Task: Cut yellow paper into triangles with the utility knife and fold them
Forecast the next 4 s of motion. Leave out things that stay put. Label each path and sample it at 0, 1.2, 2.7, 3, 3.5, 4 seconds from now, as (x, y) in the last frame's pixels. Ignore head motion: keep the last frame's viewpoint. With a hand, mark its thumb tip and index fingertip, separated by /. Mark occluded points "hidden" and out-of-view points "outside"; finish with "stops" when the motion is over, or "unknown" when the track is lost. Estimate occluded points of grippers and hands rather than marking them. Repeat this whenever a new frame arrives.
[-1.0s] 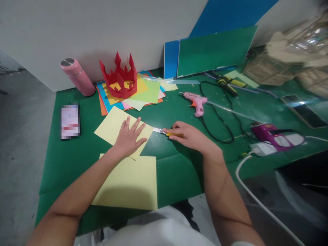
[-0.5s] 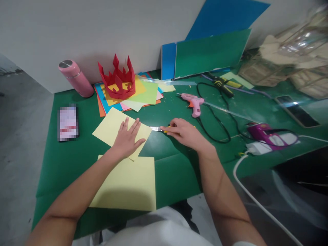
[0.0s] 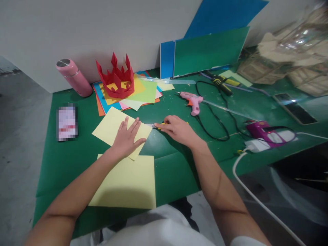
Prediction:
yellow utility knife: (162, 126) (166, 129) (158, 128) (153, 125) (143, 120) (161, 111)
pale yellow paper sheet: (122, 133) (130, 140) (137, 145) stops
left hand: (147, 139)/(141, 122) (141, 133)/(135, 120) (142, 137)/(138, 123) (143, 137)/(138, 123) (143, 136)/(136, 123) (143, 137)/(144, 126)
right hand: (162, 129)/(155, 125) (164, 131)/(157, 129) (155, 129)/(150, 126) (152, 127)/(147, 124) (143, 121)/(139, 120) (163, 112)/(157, 108)

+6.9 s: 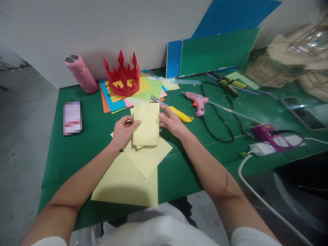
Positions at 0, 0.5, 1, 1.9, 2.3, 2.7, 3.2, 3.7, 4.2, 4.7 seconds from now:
left hand: (141, 122)/(135, 122) (139, 119)/(132, 118) (138, 119)/(134, 116) (138, 120)/(132, 114) (139, 122)/(137, 114) (135, 122)/(136, 115) (133, 123)/(137, 116) (133, 126)/(136, 117) stops
right hand: (157, 115)/(155, 108) (151, 126)/(149, 120) (150, 126)/(149, 119) (150, 126)/(148, 119) (152, 119)/(149, 117) (148, 120)/(153, 105) (143, 136)/(136, 138) (143, 137)/(137, 139) (146, 140)/(145, 137) (149, 144)/(154, 134)

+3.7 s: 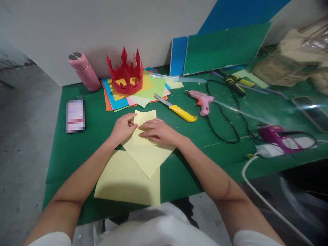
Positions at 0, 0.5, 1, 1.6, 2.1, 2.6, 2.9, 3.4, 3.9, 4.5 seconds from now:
yellow utility knife: (176, 109) (176, 109) (176, 109) (176, 109) (176, 109) (176, 109) (175, 108) (174, 117) (176, 132) (175, 129)
pale yellow paper sheet: (145, 128) (146, 128) (145, 127) (146, 127) (146, 128) (145, 128) (138, 119) (135, 122) (135, 124) (130, 126)
pale yellow paper sheet: (146, 148) (146, 148) (146, 148) (146, 148) (146, 148) (146, 148) (146, 148) (146, 148) (146, 148) (144, 142)
left hand: (136, 125)/(138, 115) (136, 125)/(138, 116) (135, 126)/(138, 116) (135, 126)/(138, 116) (136, 126)/(138, 116) (134, 125)/(137, 116) (125, 120)/(129, 107) (139, 127)/(147, 126) (141, 128)/(146, 123) (141, 127)/(141, 120)
right hand: (145, 136)/(139, 137) (148, 139)/(147, 136) (152, 143)/(157, 133) (154, 135)/(157, 129) (154, 128)/(155, 121) (155, 127)/(155, 111) (174, 108)/(175, 98) (177, 119)/(170, 115) (180, 132)/(172, 130) (181, 131)/(171, 128)

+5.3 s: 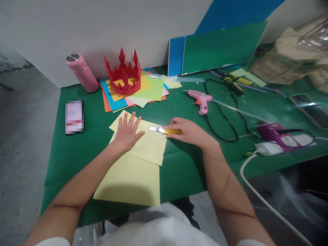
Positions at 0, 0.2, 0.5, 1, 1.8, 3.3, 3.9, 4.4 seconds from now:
yellow utility knife: (170, 131) (170, 131) (170, 131) (171, 130) (163, 126) (160, 124) (153, 121) (172, 112)
pale yellow paper sheet: (129, 128) (129, 127) hidden hidden (129, 128) (137, 131) stops
pale yellow paper sheet: (143, 141) (143, 141) (143, 141) (143, 141) (143, 141) (153, 149) stops
right hand: (167, 135)/(161, 128) (166, 135)/(161, 128) (167, 135)/(163, 129) (169, 132)/(164, 127) (160, 129)/(156, 123) (157, 126)/(153, 120) (153, 122)/(150, 117) (171, 113)/(169, 105)

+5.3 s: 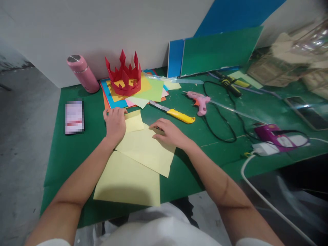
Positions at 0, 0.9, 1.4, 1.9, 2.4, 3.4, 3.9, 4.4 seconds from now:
pale yellow paper sheet: (148, 148) (172, 110) (145, 122) (149, 118) (148, 125) (156, 121) (157, 118) (158, 118)
left hand: (122, 116)/(127, 114) (122, 114)/(128, 117) (135, 116)/(133, 111) (143, 129)/(140, 115) (124, 111)/(137, 118) (143, 124)/(143, 128) (145, 125)/(143, 118) (148, 129)/(144, 114)
right hand: (153, 136)/(150, 130) (186, 112)/(181, 110) (162, 126)/(156, 120) (162, 124)/(159, 123) (160, 126)/(159, 125) (170, 115)/(172, 101) (159, 124)/(157, 118) (161, 121)/(159, 117)

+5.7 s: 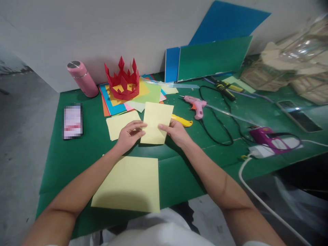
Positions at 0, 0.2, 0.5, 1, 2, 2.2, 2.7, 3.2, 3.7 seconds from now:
pale yellow paper sheet: (156, 123) (156, 124) (155, 125) (156, 125) (153, 122) (152, 125) (149, 129) stops
left hand: (146, 132)/(147, 127) (145, 132)/(147, 126) (145, 133)/(147, 123) (146, 133)/(147, 122) (144, 131)/(144, 120) (142, 132)/(142, 122) (142, 135)/(146, 130) stops
right hand: (158, 126)/(157, 121) (158, 126)/(157, 120) (158, 126)/(157, 119) (158, 127)/(158, 118) (160, 122)/(162, 123) (157, 124)/(161, 122) (155, 129)/(154, 127) (160, 143)/(154, 128) (159, 132)/(155, 127)

